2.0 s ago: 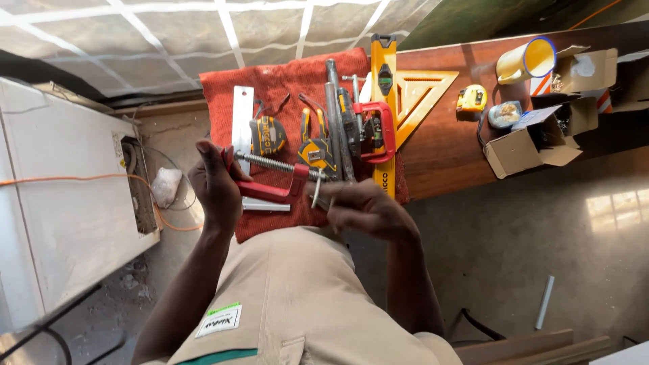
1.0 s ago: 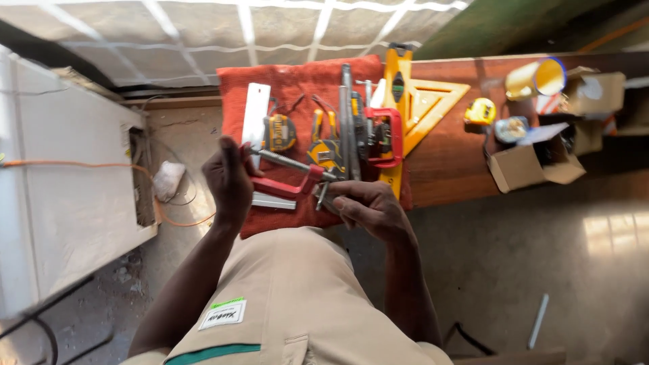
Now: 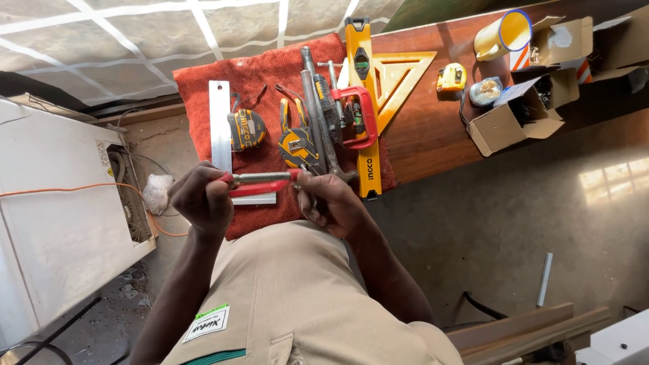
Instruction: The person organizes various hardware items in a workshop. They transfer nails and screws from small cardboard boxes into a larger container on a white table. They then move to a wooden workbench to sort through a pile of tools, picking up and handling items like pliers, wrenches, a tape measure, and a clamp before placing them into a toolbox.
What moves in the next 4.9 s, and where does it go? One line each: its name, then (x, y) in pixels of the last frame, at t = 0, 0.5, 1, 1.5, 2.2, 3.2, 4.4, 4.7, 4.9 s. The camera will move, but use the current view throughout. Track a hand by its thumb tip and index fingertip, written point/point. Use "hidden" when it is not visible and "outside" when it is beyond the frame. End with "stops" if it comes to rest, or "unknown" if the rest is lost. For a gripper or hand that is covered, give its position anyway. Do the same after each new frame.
red C-clamp: (259, 184) (243, 186) (263, 224) (250, 182) (242, 174) (243, 184) (189, 180) (193, 175) (192, 175)
red C-clamp: (356, 114) (356, 114) (352, 100) (320, 128) (276, 139) (273, 165) (239, 165) stops
left hand: (228, 185)/(231, 188) (186, 147)/(213, 178) (252, 189)/(254, 202) (238, 165)/(253, 158) (245, 177)/(233, 135) (260, 192)/(248, 152) (214, 173)/(208, 159) (215, 171)/(211, 156) (218, 171)/(213, 155)
right hand: (302, 173)/(302, 205) (348, 135)/(367, 122) (352, 107)/(359, 107) (324, 149)/(321, 135) (272, 165)/(277, 155) (264, 184)/(270, 169) (303, 198)/(277, 178) (306, 185)/(283, 165) (317, 178)/(296, 134)

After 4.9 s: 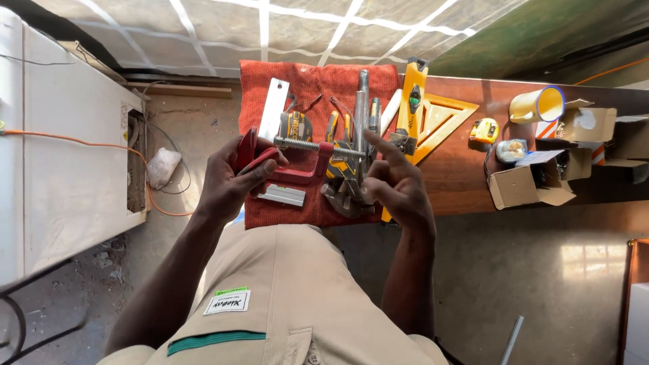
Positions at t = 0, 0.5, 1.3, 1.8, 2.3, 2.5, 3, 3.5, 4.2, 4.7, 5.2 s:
red C-clamp: (253, 160) (256, 161) (262, 170) (263, 172) (267, 174) (267, 175) (266, 171) (267, 172) (263, 169) (285, 175) (276, 168)
red C-clamp: (302, 160) (304, 162) (309, 172) (307, 174) (310, 177) (306, 175) (308, 171) (306, 173) (293, 178) (281, 167) (243, 161)
left hand: (280, 163)/(275, 147) (281, 163)/(277, 146) (288, 174)/(286, 156) (289, 174)/(287, 157) (292, 176)/(290, 159) (291, 177)/(287, 159) (291, 173)/(287, 157) (292, 175)/(288, 161) (277, 170)/(271, 140) (253, 148)/(269, 131) (254, 163)/(271, 144)
right hand: (365, 191)/(357, 147) (365, 204)/(351, 171) (363, 197)/(346, 174) (369, 201)/(357, 169) (357, 205)/(338, 191) (368, 198)/(354, 159) (358, 209)/(337, 191) (364, 194)/(351, 159) (328, 182)/(321, 202) (303, 198)/(304, 194) (259, 218)/(260, 195)

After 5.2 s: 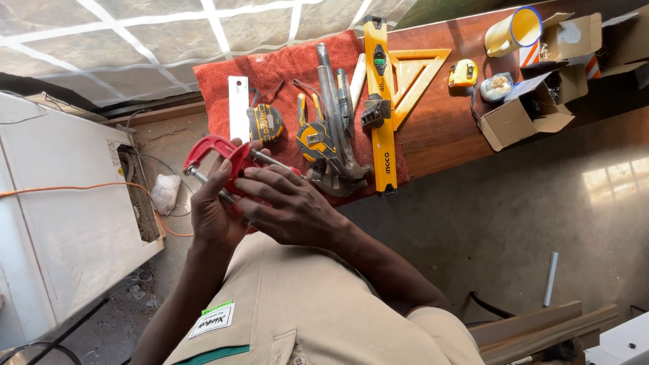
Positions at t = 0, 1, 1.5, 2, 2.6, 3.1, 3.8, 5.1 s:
red C-clamp: (249, 168) (201, 207) (178, 213) (160, 232) (210, 201) (227, 196) (209, 210) (168, 257)
red C-clamp: (211, 170) (159, 205) (134, 209) (131, 214) (174, 181) (192, 172) (175, 189) (124, 247)
black and yellow lettered tape measure: (266, 123) (254, 128) (253, 125) (177, 203) (223, 164) (244, 167) (211, 180) (153, 225)
black and yellow patterned tape measure: (315, 141) hidden hidden (202, 204) (247, 167) (267, 174) (240, 179) (180, 216)
yellow-handled pliers: (309, 111) (309, 111) (309, 111) (309, 111) (309, 111) (309, 111) (309, 111) (284, 124)
gray and black utility knife: (345, 97) (345, 97) (345, 97) (345, 97) (345, 97) (345, 97) (345, 97) (283, 143)
left hand: (224, 169)/(240, 146) (160, 199)/(179, 172) (125, 218)/(171, 177) (98, 197)/(157, 191) (120, 185)/(217, 138) (140, 173)/(233, 133) (126, 198)/(218, 157) (68, 268)/(141, 196)
right hand: (240, 222)/(234, 199) (258, 147)/(251, 108) (245, 151)/(251, 109) (170, 234)/(176, 166) (222, 158)/(231, 132) (243, 132)/(246, 116) (352, 101)/(360, 97) (291, 162)/(299, 150)

